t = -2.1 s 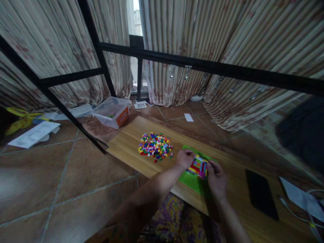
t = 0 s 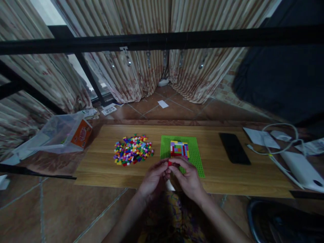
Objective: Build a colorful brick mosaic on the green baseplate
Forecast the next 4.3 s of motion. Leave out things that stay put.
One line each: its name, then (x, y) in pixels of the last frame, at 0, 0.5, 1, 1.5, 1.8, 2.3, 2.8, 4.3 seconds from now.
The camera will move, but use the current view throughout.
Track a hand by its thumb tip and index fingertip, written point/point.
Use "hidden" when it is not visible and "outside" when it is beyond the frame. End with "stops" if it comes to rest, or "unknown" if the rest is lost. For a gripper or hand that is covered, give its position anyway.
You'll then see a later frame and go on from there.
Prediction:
small red brick: (170, 163) (177, 144) (174, 142) hidden hidden hidden hidden hidden
left hand: (169, 164)/(170, 161) (168, 146)/(169, 142) (171, 144)/(171, 141) (174, 142)/(172, 139) (174, 143)/(173, 140) (173, 144)/(172, 141) (155, 157)/(155, 152) (151, 161)/(150, 160)
right hand: (172, 167)/(168, 162) (179, 145)/(174, 144) (179, 145)/(175, 140) (180, 144)/(177, 140) (180, 144)/(177, 141) (178, 147)/(177, 145) (178, 154)/(177, 152) (164, 164)/(162, 160)

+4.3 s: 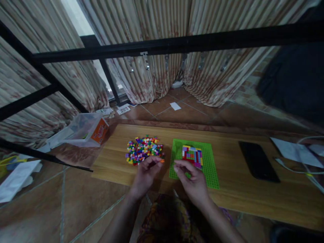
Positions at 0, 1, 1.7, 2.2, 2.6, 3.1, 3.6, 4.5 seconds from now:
small orange brick: (163, 161) (200, 169) (205, 165) (208, 157) (194, 148) (187, 149) (192, 148) (190, 147)
left hand: (162, 163)/(162, 163) (177, 172)/(174, 174) (175, 173)/(174, 175) (174, 173)/(175, 175) (174, 174)/(175, 176) (175, 174)/(176, 176) (175, 174)/(175, 176) (176, 171)/(177, 170)
right hand: (176, 169)/(173, 164) (202, 167)/(197, 164) (209, 163)/(205, 162) (210, 157)/(206, 155) (197, 148)/(193, 148) (191, 148)/(188, 148) (194, 147)/(193, 146) (192, 145)/(189, 146)

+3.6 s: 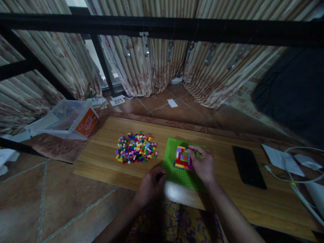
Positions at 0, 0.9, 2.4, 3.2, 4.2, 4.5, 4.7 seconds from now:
left hand: (166, 176)/(167, 178) (168, 173)/(169, 172) (182, 153)/(187, 149) (180, 153)/(185, 147) (184, 150)/(186, 147) (175, 157)/(175, 150) (150, 170)/(153, 165)
right hand: (189, 149)/(188, 147) (187, 146)/(184, 147) (187, 149)/(186, 147) (186, 149)/(185, 148) (189, 149)/(186, 150) (193, 149)/(191, 147) (167, 155)/(166, 152)

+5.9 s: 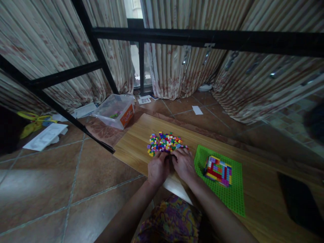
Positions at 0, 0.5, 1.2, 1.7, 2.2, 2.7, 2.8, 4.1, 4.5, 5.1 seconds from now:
small black brick: hidden (188, 158) (219, 176) (237, 168) (220, 158) stops
small green brick: hidden hidden (211, 179) (190, 163) (189, 164) (187, 163) (188, 164) (204, 175) (196, 188) hidden
left hand: (166, 160)/(169, 157) (191, 160)/(191, 165) (215, 182)/(213, 184) (193, 167)/(191, 167) (191, 167)/(190, 168) (189, 167)/(188, 166) (189, 167)/(189, 168) (206, 180)/(203, 180) (200, 193)/(197, 196) (164, 164)/(164, 163)
right hand: (174, 157)/(170, 155) (193, 161)/(190, 154) (228, 178)/(220, 181) (245, 170)/(237, 167) (225, 161)/(217, 157) (232, 160)/(225, 156) (230, 158)/(224, 156) (220, 175)/(212, 170) (199, 185)/(195, 190) (176, 157)/(171, 156)

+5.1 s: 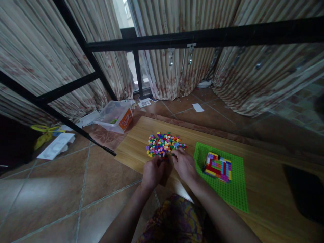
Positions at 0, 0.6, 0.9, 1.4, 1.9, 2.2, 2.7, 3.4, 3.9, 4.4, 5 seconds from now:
small purple brick: hidden hidden hidden hidden hidden hidden hidden hidden hidden (191, 171) (194, 181)
left hand: (163, 163)/(163, 163) (162, 164)/(162, 161) (163, 162)/(163, 161) (164, 161)/(163, 160) (164, 161)/(163, 160) (164, 162)/(163, 160) (164, 162)/(164, 160) (165, 162)/(163, 160) (165, 162)/(164, 161) (191, 174)/(190, 173) (196, 187)/(198, 184)
right hand: (174, 156)/(170, 156) (171, 157)/(167, 157) (214, 163)/(210, 161) (227, 158)/(222, 153) (226, 159)/(219, 154) (226, 160)/(219, 154) (225, 152)/(220, 153) (225, 152)/(218, 159) (226, 154)/(218, 157) (224, 179)/(214, 174) (196, 182)/(192, 178)

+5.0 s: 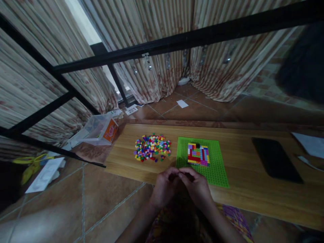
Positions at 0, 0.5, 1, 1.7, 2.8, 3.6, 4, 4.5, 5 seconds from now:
light blue brick: hidden hidden hidden (163, 143) (204, 154) (201, 145) (201, 146) (201, 146) hidden
left hand: (180, 178)/(182, 175) (158, 167)/(159, 165) (156, 163)/(156, 160) stops
right hand: (179, 174)/(177, 171) (176, 175)/(173, 173) (169, 164)/(165, 165) (162, 145)/(162, 144) (205, 154)/(202, 151) (203, 145)/(199, 144) (202, 145)/(198, 145) (200, 146)/(198, 144) (189, 153)/(186, 151)

